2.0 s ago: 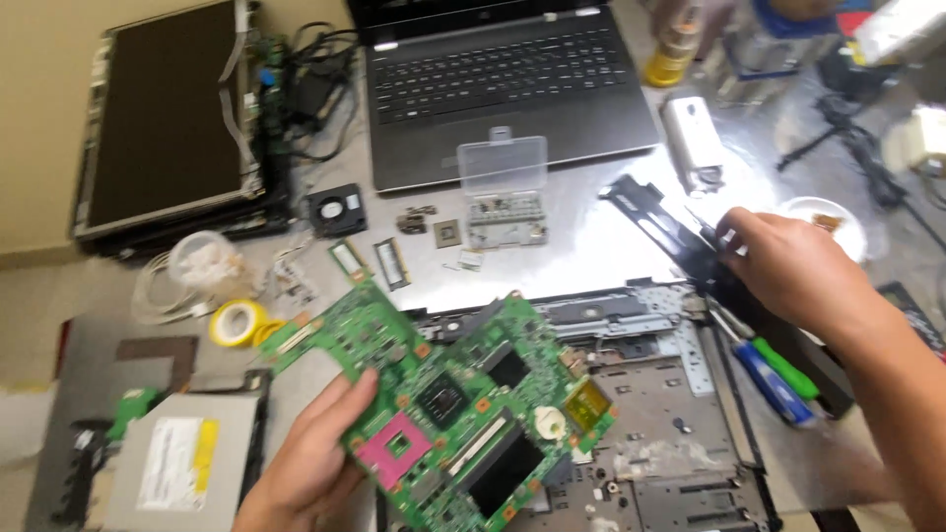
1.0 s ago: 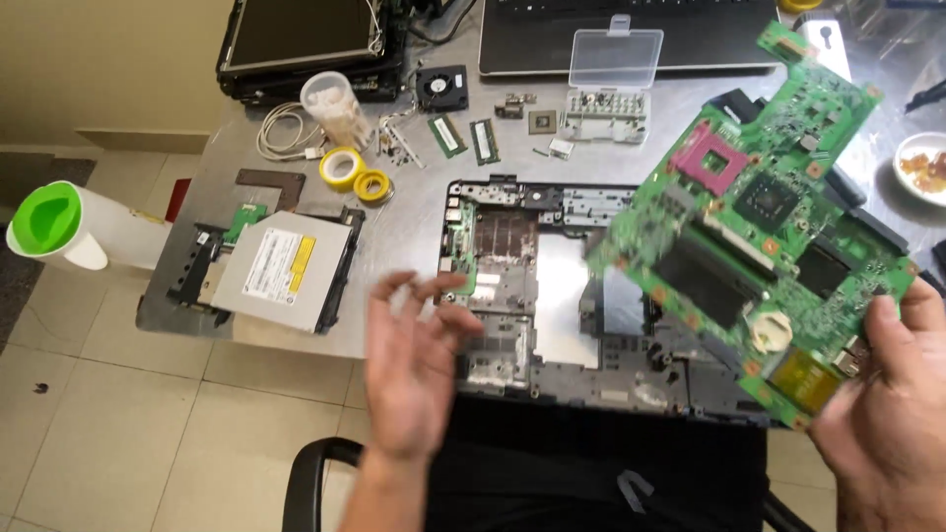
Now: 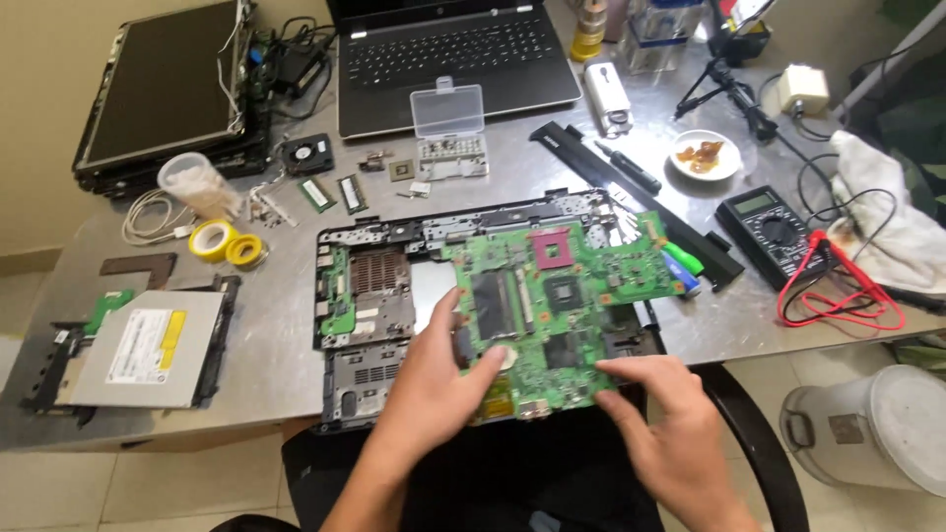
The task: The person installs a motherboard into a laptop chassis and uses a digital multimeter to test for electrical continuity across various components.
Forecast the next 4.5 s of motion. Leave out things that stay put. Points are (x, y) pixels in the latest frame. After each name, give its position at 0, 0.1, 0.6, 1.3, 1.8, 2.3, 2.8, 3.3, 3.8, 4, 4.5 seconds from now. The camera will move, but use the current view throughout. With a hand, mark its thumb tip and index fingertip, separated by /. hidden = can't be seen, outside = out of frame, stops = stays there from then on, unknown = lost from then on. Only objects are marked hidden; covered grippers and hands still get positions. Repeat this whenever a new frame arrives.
green laptop motherboard: (550, 313) (538, 318) (509, 309) (506, 297) stops
blue and green screwdrivers: (673, 262) (673, 262) (673, 262) (673, 262) (673, 262) (673, 262) (673, 262) (653, 236) (684, 184) (574, 160) (494, 174)
small lamp on tripod: (724, 62) (724, 62) (724, 62) (724, 62) (742, 45) (729, 60) stops
left hand: (504, 349)/(460, 289) (492, 352)/(446, 296) (459, 345)/(428, 298) (387, 211)/(379, 149) (418, 241)/(426, 204) (414, 241)/(426, 205) (408, 229)/(425, 197) (404, 227)/(418, 200) (390, 226)/(395, 192) (388, 227)/(395, 194) (389, 228)/(392, 200)
right hand: (601, 394)/(600, 368) (583, 394)/(582, 368) (549, 389)/(541, 361) (596, 312)/(598, 264) outside (677, 46)/(684, 10) (675, 257)/(690, 219) (636, 261)/(660, 225) (648, 192)/(656, 163) (557, 165)/(546, 155) (483, 185)/(477, 164)

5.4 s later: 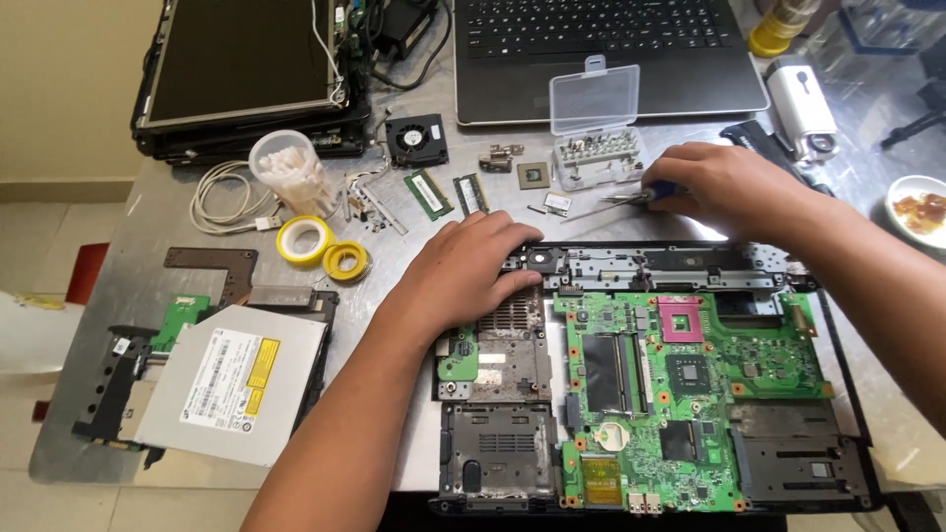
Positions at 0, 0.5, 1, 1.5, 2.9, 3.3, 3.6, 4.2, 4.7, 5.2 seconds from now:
left hand: (536, 278)/(537, 238) (536, 277)/(536, 238) (540, 276)/(546, 242) (536, 267)/(541, 234) outside outside outside outside outside outside
right hand: (658, 208)/(645, 184) (664, 202)/(661, 180) (751, 213)/(737, 186) outside outside outside outside outside outside outside

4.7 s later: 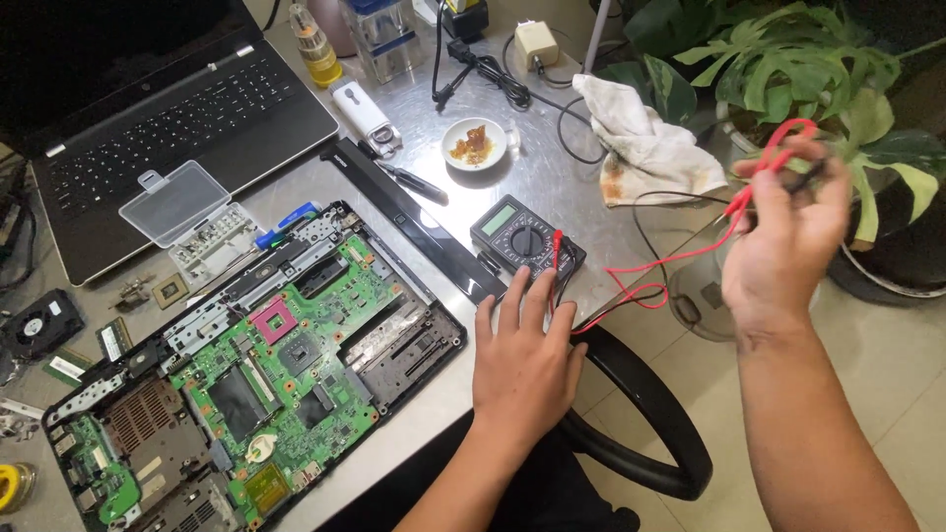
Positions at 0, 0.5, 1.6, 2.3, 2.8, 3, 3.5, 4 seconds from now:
black digital multimeter: (526, 242) (526, 242) (526, 242) (526, 242) (488, 221) (496, 231) (501, 243) (499, 240)
red multimeter probe: (751, 189) outside (534, 315) (538, 264) (520, 269) (529, 294) (556, 329) (546, 327)
black multimeter probe: (791, 185) hidden (532, 334) (558, 289) (546, 284) (552, 296) (563, 314) (556, 313)
left hand: (581, 344)/(566, 314) (578, 345)/(556, 308) (530, 348)/(540, 333) (536, 301)/(541, 305) (527, 300)/(532, 306) (534, 315)/(535, 312) (558, 331)/(535, 320) (552, 330)/(533, 318)
right hand: (759, 177)/(796, 153) outside (540, 329)/(510, 347) (625, 236)/(635, 234) (499, 232)/(496, 221) (501, 236)/(501, 230) (506, 247)/(510, 240) (499, 236)/(511, 233)

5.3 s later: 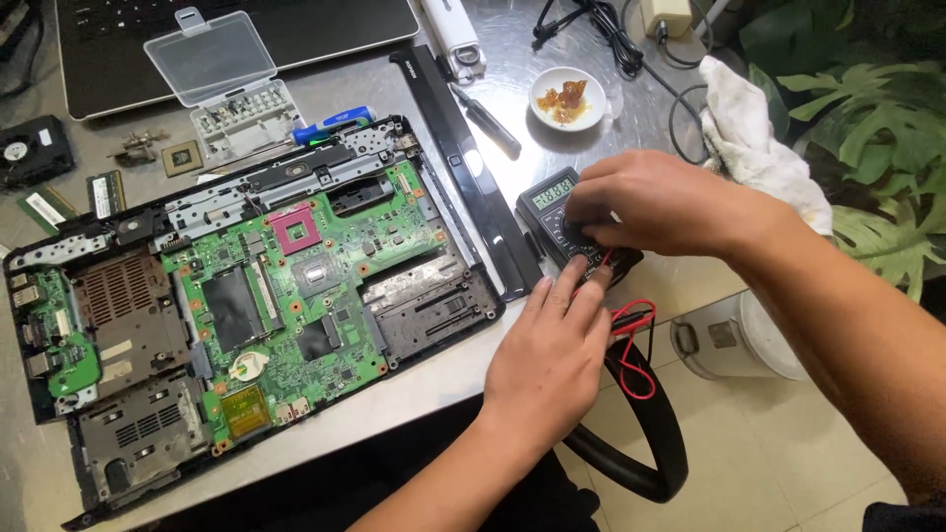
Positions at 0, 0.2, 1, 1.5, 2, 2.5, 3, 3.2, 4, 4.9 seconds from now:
black digital multimeter: (572, 225) (571, 225) (574, 233) (574, 233) (574, 233) (575, 232) (450, 261) (393, 258) (355, 283) (108, 409)
red multimeter probe: (631, 324) (630, 324) (629, 349) (571, 440) (516, 408) outside outside outside outside outside
black multimeter probe: (631, 316) (630, 317) (627, 340) (543, 386) (506, 408) (500, 519) outside outside outside outside
left hand: (597, 334)/(599, 310) (596, 335)/(600, 311) (605, 361)/(588, 341) (515, 403)/(519, 392) (515, 438)/(506, 412) outside/(490, 513) outside outside outside outside
right hand: (597, 231)/(582, 227) (597, 228)/(586, 230) (632, 282)/(627, 245) (581, 381)/(588, 362) (517, 407)/(526, 357) (562, 274)/(587, 197) (431, 329)/(465, 157) (370, 311)/(390, 158) (308, 358)/(337, 166) (61, 386)/(47, 319)

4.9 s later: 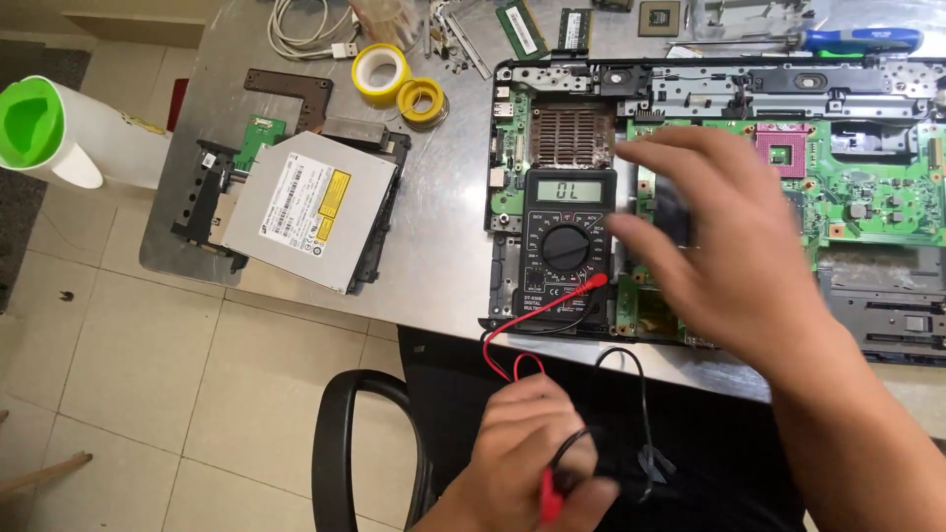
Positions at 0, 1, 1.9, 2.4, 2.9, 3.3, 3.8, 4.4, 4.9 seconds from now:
red multimeter probe: (550, 495) outside outside (914, 369) (927, 193) outside outside (945, 448) (921, 300)
black multimeter probe: (568, 482) outside outside (773, 407) (839, 370) (896, 337) outside (754, 390) (837, 346)
left hand: (613, 486)/(577, 473) outside outside (808, 438)/(782, 421) (849, 339)/(840, 359) (780, 344)/(778, 399) outside (789, 400)/(774, 382) (839, 402)/(839, 396)
right hand: (614, 230)/(629, 160) outside outside (902, 420)/(870, 364) (873, 208)/(884, 204) (928, 201)/outside (889, 306)/(923, 289) (936, 481)/(893, 460) (891, 300)/(899, 303)

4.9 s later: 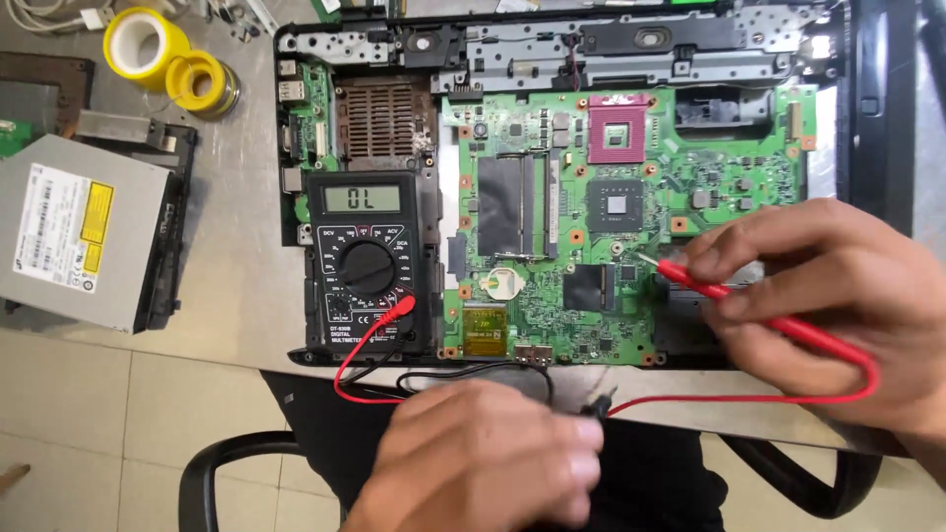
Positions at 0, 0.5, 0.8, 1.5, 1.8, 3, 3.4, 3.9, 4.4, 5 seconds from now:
red multimeter probe: (746, 306) (700, 309) (686, 313) (682, 313) (680, 311) (691, 304) (696, 302) stops
black multimeter probe: (594, 409) (546, 354) (556, 347) (551, 347) (552, 344) (531, 358) (533, 356) stops
left hand: (570, 499)/(590, 475) (543, 397)/(555, 398) (550, 389)/(563, 395) (533, 396)/(557, 402) (534, 394)/(559, 400) (531, 416)/(543, 414) (535, 409)/(542, 417) (534, 407)/(542, 418) (535, 403)/(543, 418) (539, 400)/(548, 420)
right hand: (718, 305)/(724, 311) (671, 326)/(691, 321) (654, 332)/(680, 325) (652, 329)/(672, 324) (650, 327)/(672, 324) (673, 313)/(683, 302) (680, 313)/(688, 301) stops

